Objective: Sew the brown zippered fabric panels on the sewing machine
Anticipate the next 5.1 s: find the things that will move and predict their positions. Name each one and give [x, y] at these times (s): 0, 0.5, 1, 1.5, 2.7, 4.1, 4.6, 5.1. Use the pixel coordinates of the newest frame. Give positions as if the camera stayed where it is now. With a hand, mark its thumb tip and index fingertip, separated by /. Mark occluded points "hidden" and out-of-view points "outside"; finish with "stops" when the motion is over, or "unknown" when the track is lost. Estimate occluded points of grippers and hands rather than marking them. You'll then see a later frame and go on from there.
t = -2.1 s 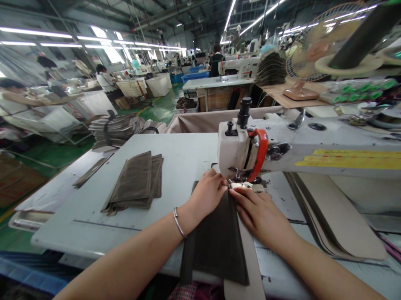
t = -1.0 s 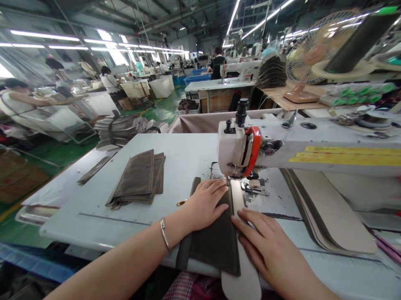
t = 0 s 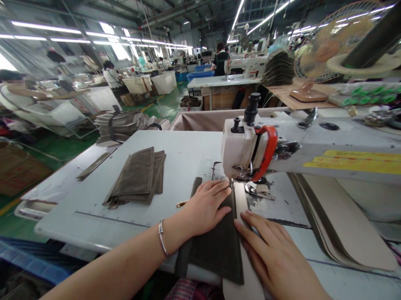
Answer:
brown zippered fabric panel: [214, 231] [213, 228] [213, 216] [213, 199] [212, 165] [212, 160] [192, 200] [188, 206]
beige rounded backing strip: [246, 239] [244, 234] [243, 228] [241, 210] [240, 187] [234, 186] [218, 208] [214, 210]
left hand: [230, 210]/[234, 192] [230, 226]/[235, 206] [232, 282]/[243, 273] [228, 256]/[238, 251] [228, 198]/[233, 196] [224, 188]/[232, 185] [193, 235]/[205, 223] [186, 255]/[203, 237]
right hand: [252, 245]/[236, 224] [253, 248]/[237, 227] [257, 270]/[241, 252] [257, 260]/[238, 242] [241, 211]/[234, 194] [244, 206]/[236, 195] [244, 216]/[233, 208] [227, 249]/[208, 239]

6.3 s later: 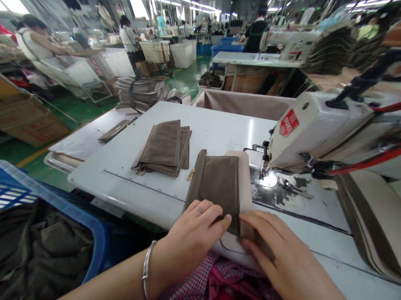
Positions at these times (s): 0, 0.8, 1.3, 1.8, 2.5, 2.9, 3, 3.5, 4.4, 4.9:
brown zippered fabric panel: [216, 187] [271, 197] [273, 197] [212, 183] [209, 182] [209, 182] [209, 182] [208, 182] [208, 180] [208, 178]
beige rounded backing strip: [245, 197] [238, 198] [235, 197] [237, 195] [233, 193] [232, 193] [232, 193] [232, 193] [226, 212] [222, 221]
left hand: [215, 228]/[231, 216] [236, 242]/[238, 216] [228, 235]/[228, 213] [202, 245]/[216, 228] [203, 229]/[212, 223] [203, 230]/[211, 226] [203, 229]/[211, 226] stops
right hand: [248, 247]/[242, 234] [270, 228]/[261, 223] [275, 233]/[263, 224] [239, 229]/[228, 221] [230, 217]/[217, 216] [227, 218]/[216, 220] [226, 219]/[215, 219] [225, 220]/[213, 222] [221, 209]/[216, 212] [219, 209]/[217, 210]

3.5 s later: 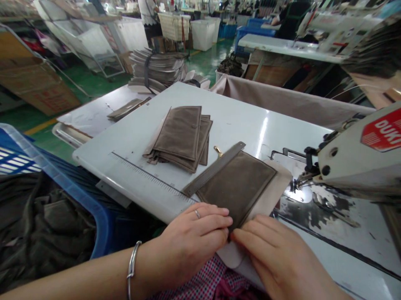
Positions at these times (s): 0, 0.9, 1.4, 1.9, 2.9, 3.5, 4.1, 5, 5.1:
brown zippered fabric panel: [232, 185] [231, 182] [231, 179] [229, 180] [228, 183] [228, 180] [228, 180] [225, 182] [225, 179]
beige rounded backing strip: [263, 205] [251, 226] [247, 236] [242, 240] [252, 224] [241, 242] [242, 241] [246, 236] [243, 242]
right hand: [253, 237]/[236, 236] [242, 218]/[239, 223] [240, 218]/[240, 221] [240, 217]/[240, 222] [240, 213]/[242, 211] [231, 219]/[236, 215] [228, 217]/[233, 215] [229, 219]/[230, 207] [228, 218]/[229, 207]

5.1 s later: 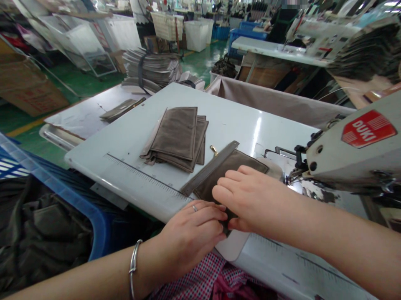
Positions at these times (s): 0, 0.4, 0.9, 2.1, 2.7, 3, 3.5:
brown zippered fabric panel: [221, 178] [220, 182] [222, 181] [228, 183] [229, 182] [230, 181] [260, 122]
beige rounded backing strip: [239, 237] [244, 226] [243, 228] [258, 200] [260, 200] [263, 200] [282, 135]
left hand: [223, 235]/[226, 237] [224, 235]/[227, 236] [222, 235]/[227, 236] [222, 235]/[226, 236] [222, 236]/[228, 234] [220, 239]/[230, 231] [254, 181]/[260, 163]
right hand: [225, 215]/[225, 204] [235, 208]/[233, 193] [237, 202]/[235, 189] [257, 236]/[237, 227] [254, 283]/[235, 267] [249, 274]/[238, 246] outside

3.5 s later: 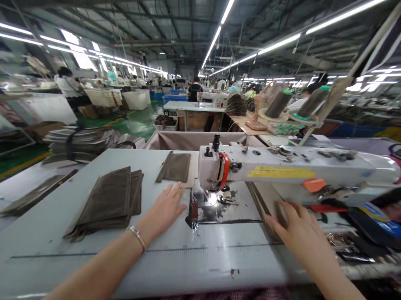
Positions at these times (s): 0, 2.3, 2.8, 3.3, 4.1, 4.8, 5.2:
brown zippered fabric panel: [105, 200] [105, 200] [105, 200] [105, 187] [166, 243] [173, 258] [188, 253]
beige rounded backing strip: [273, 204] [212, 240] [211, 233] [211, 227] [212, 241] [213, 247] [219, 249]
left hand: [186, 208]/[187, 193] [209, 225]/[212, 209] [208, 228]/[211, 208] [94, 205]/[103, 195] [173, 208]/[176, 196] [186, 205]/[187, 203] [203, 204]/[204, 203]
right hand: [270, 218]/[278, 206] [225, 252]/[216, 238] unknown

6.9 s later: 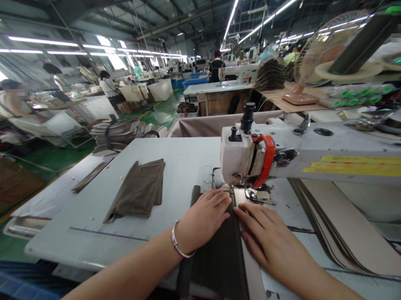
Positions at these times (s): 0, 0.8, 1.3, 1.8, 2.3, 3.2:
brown zippered fabric panel: [216, 246] [216, 247] [216, 243] [218, 238] [214, 214] [212, 186]
beige rounded backing strip: [250, 250] [251, 258] [250, 257] [251, 253] [244, 222] [242, 200]
left hand: [231, 217]/[235, 203] [233, 239]/[236, 222] [232, 220]/[235, 199] [231, 219]/[234, 202] [233, 280]/[239, 273] [231, 231]/[236, 224]
right hand: [247, 234]/[236, 212] [246, 234]/[236, 214] [247, 233]/[236, 212] [247, 233]/[237, 214] [258, 264]/[239, 245] [250, 246]/[238, 227]

